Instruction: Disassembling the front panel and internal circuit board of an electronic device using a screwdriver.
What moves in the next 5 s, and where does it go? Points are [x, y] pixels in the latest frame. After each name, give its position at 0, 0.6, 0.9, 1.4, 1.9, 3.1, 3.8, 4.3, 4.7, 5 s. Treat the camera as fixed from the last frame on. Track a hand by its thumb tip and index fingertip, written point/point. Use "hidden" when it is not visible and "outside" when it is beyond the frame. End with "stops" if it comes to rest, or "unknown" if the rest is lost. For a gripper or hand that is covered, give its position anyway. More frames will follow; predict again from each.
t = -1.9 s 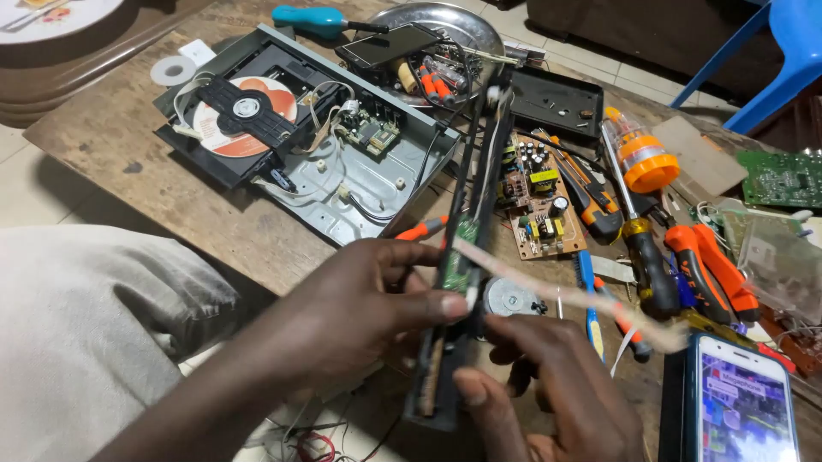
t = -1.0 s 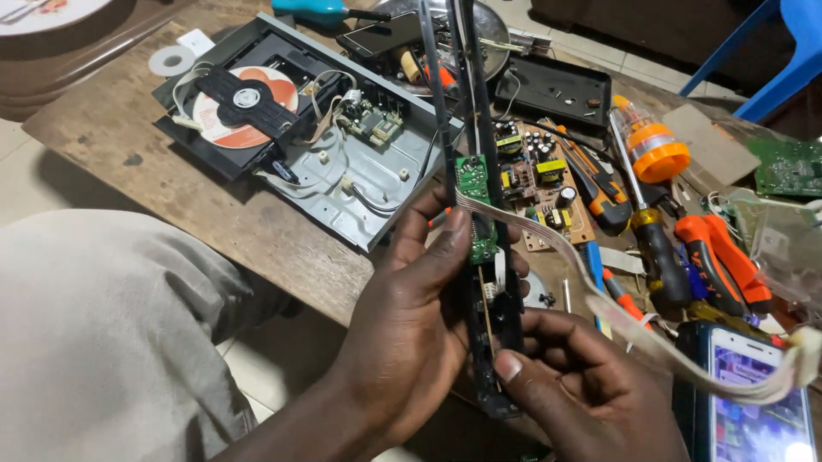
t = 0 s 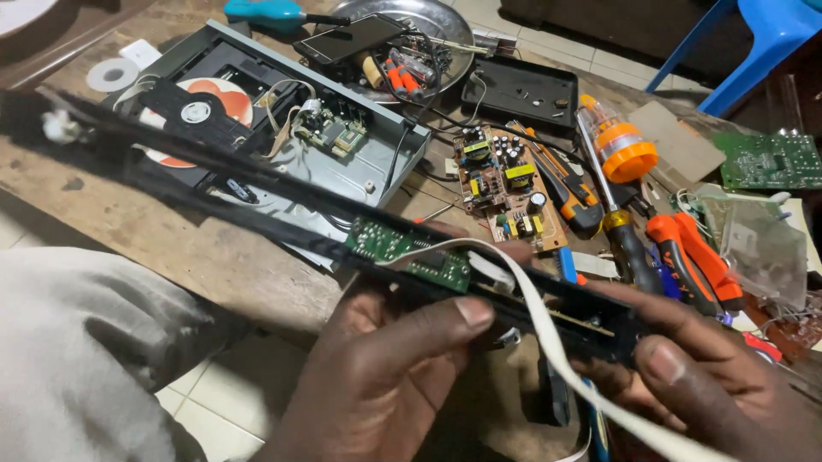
long black front panel with circuit boards and ribbon cable: [349, 234] [305, 275] [311, 296] [332, 268] [335, 261] [310, 269] [310, 268] [314, 283] [364, 234] [417, 201]
left hand: [483, 310]/[463, 243] [550, 299]/[548, 255] [527, 330]/[527, 290] [537, 282]/[538, 247] [513, 329]/[519, 301] [488, 319]/[472, 292] [498, 297]/[479, 264] [508, 343]/[483, 293] [516, 346]/[509, 288] [525, 340]/[527, 277]
right hand: [649, 349]/[594, 291] [536, 353]/[517, 308] [566, 348]/[547, 312] [541, 369]/[525, 344] [544, 351]/[530, 346] [513, 371]/[532, 337] [518, 369]/[524, 322] [548, 373]/[549, 324] [546, 375]/[534, 340] [553, 376]/[536, 363]

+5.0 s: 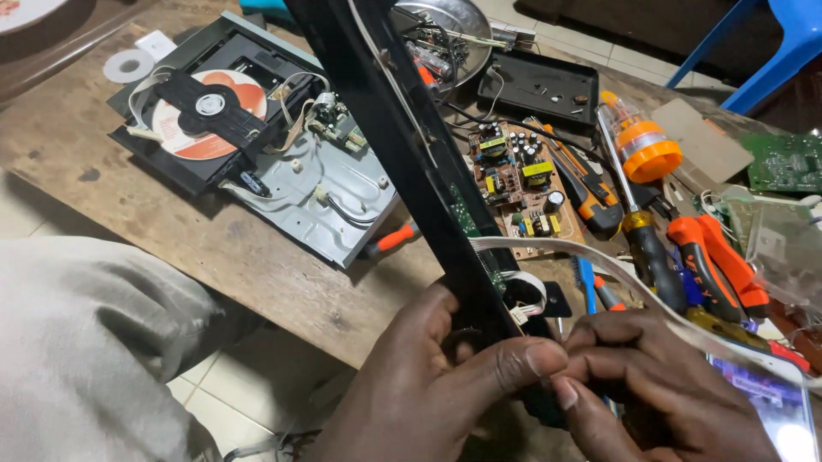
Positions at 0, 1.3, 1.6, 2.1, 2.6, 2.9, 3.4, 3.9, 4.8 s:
long black front panel with circuit boards and ribbon cable: [437, 199] [464, 211] [440, 205] [438, 203] [405, 213] [401, 228] [404, 229] [411, 237] [399, 249]
left hand: [553, 348]/[550, 282] [555, 369]/[559, 289] [551, 357]/[550, 279] [546, 348]/[534, 262] [530, 333]/[518, 257] [480, 289]/[481, 242] [478, 271]/[507, 250] [536, 230]/[564, 206] [507, 250]/[532, 226]
right hand: [573, 383]/[555, 369] [558, 389]/[559, 373] [559, 378]/[561, 362] [587, 366]/[596, 354] [612, 375]/[618, 355] [660, 381]/[664, 339] [790, 397]/outside outside [809, 399]/outside

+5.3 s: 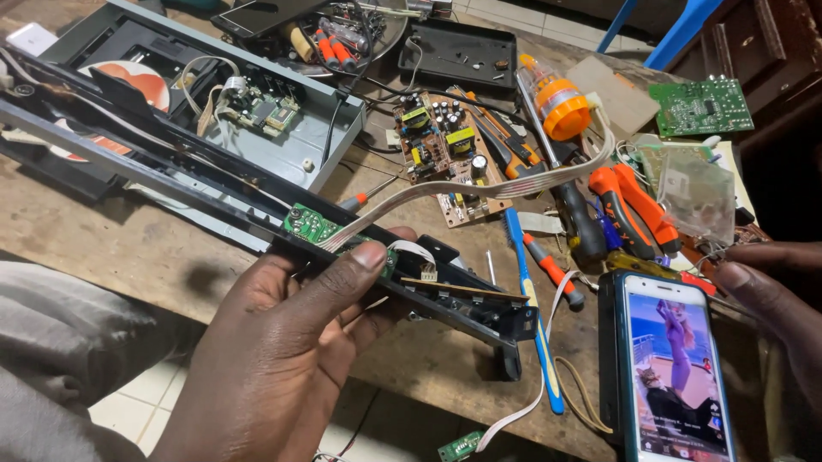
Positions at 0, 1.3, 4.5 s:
left hand: [389, 197]/[416, 169] [384, 195]/[408, 167] [370, 217]/[379, 183]

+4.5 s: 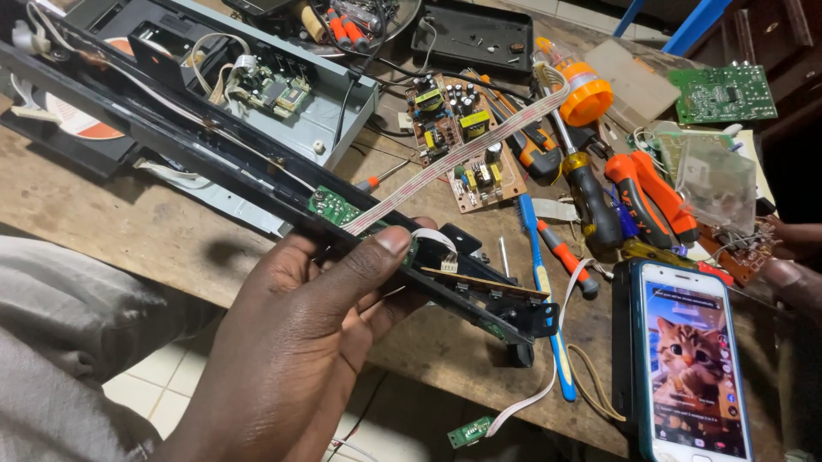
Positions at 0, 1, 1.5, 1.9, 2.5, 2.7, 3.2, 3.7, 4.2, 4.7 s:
long black front panel with circuit boards and ribbon cable: [303, 203] [294, 209] [303, 213] [299, 223] [280, 227] [278, 231] [291, 231] [283, 222] [273, 220] [268, 224]
left hand: [390, 196]/[398, 162] [394, 184]/[395, 149] [412, 180]/[411, 143] [418, 208]/[416, 168] [410, 203]/[405, 162] [421, 175]/[414, 134] [416, 206]/[407, 164] [407, 227]/[398, 187] [431, 160]/[410, 112] [376, 241]/[363, 212]

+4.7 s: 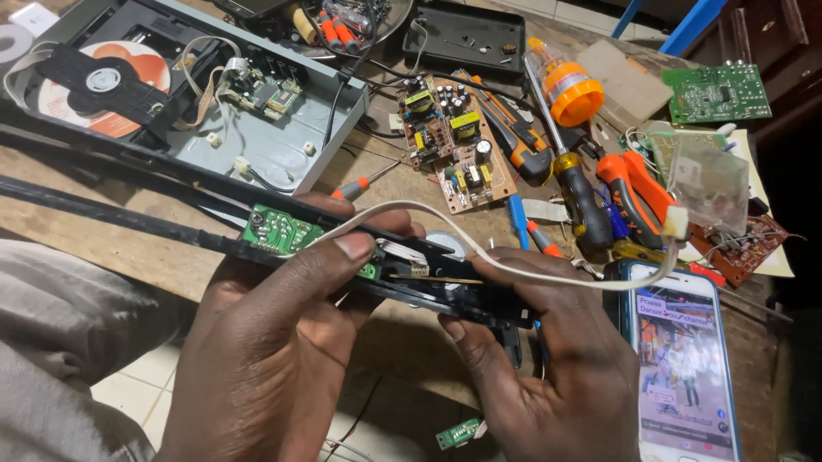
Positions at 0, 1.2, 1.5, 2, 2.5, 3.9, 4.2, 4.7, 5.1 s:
long black front panel with circuit boards and ribbon cable: [252, 223] [245, 225] [243, 221] [242, 211] [247, 214] [278, 220] stops
left hand: [360, 239]/[347, 210] [375, 160]/[363, 143] [365, 168]/[352, 155] [344, 214]/[334, 206] [355, 214]/[352, 211] [406, 192]/[398, 190] [406, 197]/[398, 198] [392, 229]/[384, 226] [386, 214]/[380, 214]
right hand: [454, 318]/[483, 256] [440, 334]/[472, 293] [424, 341]/[457, 302] [452, 320]/[445, 307] [471, 307]/[469, 301] [495, 302]/[499, 287] [492, 308]/[495, 292] [479, 297]/[486, 282] [491, 294]/[498, 283]

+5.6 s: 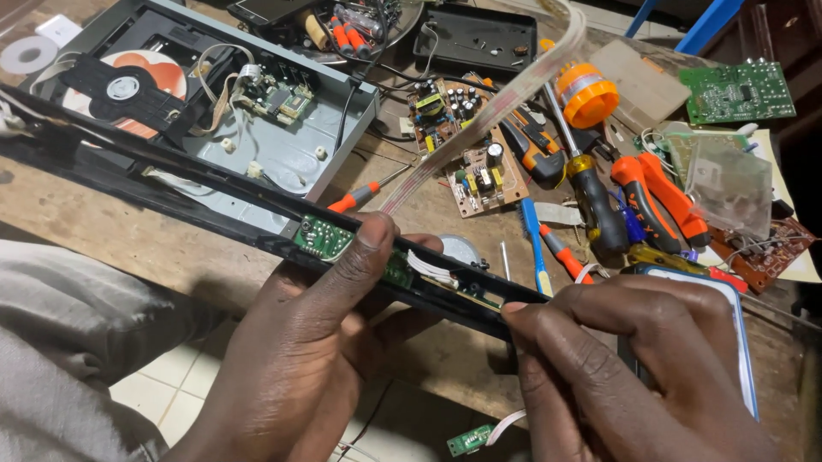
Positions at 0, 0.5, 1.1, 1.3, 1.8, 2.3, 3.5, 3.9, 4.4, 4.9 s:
long black front panel with circuit boards and ribbon cable: [290, 228] [297, 232] [299, 233] [301, 237] [290, 240] [287, 250] [319, 245] [432, 390] [511, 395] [451, 340]
left hand: [408, 213]/[400, 213] [417, 223]/[413, 223] [431, 205]/[425, 207] [419, 222]/[414, 222] [396, 247]/[384, 237] [399, 251]/[388, 236] [440, 303]/[451, 244] [493, 385]/[543, 295] [547, 327]/[567, 281] [496, 304]/[486, 238]
right hand: [499, 328]/[507, 317] [485, 333]/[492, 323] [482, 320]/[493, 310] [508, 324]/[520, 314] [536, 313]/[520, 293] [541, 326]/[536, 291] [611, 305]/[625, 240] [610, 255]/[622, 182] [537, 285]/[535, 229] [474, 337]/[464, 298]

